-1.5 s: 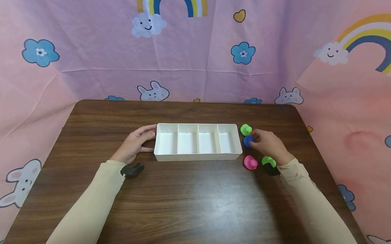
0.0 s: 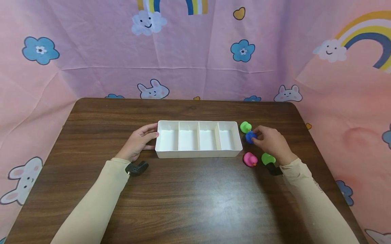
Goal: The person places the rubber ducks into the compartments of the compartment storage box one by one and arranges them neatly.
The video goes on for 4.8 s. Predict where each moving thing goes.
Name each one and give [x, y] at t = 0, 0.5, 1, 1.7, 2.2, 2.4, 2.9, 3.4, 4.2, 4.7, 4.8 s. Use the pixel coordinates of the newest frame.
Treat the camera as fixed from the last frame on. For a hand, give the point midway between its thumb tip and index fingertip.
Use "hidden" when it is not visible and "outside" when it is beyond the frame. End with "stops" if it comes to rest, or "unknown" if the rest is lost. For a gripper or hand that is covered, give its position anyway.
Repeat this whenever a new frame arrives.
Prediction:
blue rubber duck: [251, 138] [246, 126] [215, 121] [174, 130] [169, 136] stops
right hand: [246, 137] [240, 126] [210, 122] [168, 130] [161, 135] [160, 137] [161, 138] [162, 134] [231, 113] [240, 125] [241, 127]

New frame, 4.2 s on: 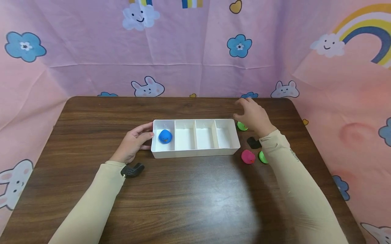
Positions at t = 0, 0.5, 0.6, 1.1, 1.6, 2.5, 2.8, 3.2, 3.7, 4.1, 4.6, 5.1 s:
green rubber duck: [243, 125] [243, 125] [243, 125] [243, 125] [243, 125] [245, 120] [240, 116] [226, 114] [207, 117] [194, 123] [187, 131] [185, 136]
right hand: [228, 110] [238, 123] [239, 124] [239, 125] [239, 126] [241, 122] [236, 119] [222, 117] [203, 122] [190, 127] [182, 133] [181, 136]

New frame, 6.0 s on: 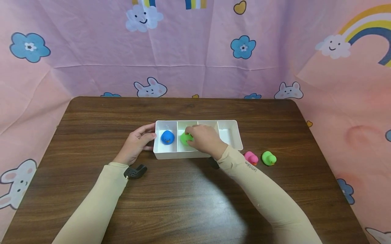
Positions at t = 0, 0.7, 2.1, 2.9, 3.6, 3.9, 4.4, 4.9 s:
pink rubber duck: [252, 159] [252, 159] [252, 159] [250, 155] [250, 155] [250, 154] [252, 148] [255, 140]
right hand: [181, 138] [183, 136] [243, 150] [243, 157] [244, 157] [245, 156] [247, 151] [250, 142]

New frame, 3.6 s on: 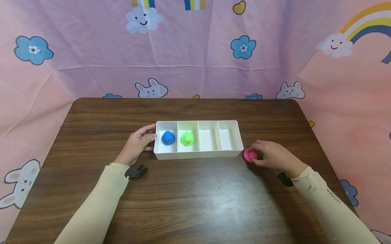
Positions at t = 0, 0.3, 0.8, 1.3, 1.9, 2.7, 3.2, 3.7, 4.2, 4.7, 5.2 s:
pink rubber duck: [250, 155] [250, 154] [252, 149] [256, 140] [249, 128] [220, 130] [210, 134] [208, 137] stops
right hand: [244, 157] [245, 156] [248, 151] [251, 142] [244, 133] [217, 134] [206, 136] [202, 137] stops

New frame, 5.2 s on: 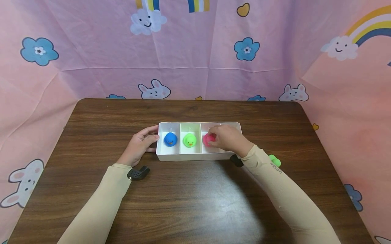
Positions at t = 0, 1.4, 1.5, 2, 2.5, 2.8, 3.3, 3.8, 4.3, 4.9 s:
green rubber duck: [274, 161] [274, 161] [274, 161] [274, 161] [273, 162] [273, 162] [270, 160] [270, 160] [269, 156] [262, 140]
right hand: [203, 141] [233, 136] [240, 137] [263, 151] [266, 161] [267, 164] [265, 162] [265, 162] [265, 157] [258, 143]

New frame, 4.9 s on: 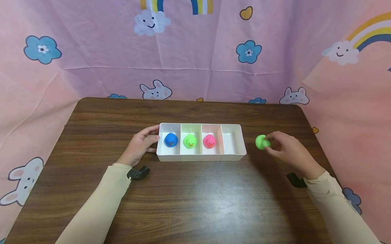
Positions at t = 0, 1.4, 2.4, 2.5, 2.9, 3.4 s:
green rubber duck: [263, 142] [236, 135] [229, 140] stops
right hand: [259, 145] [233, 136] [223, 142] stops

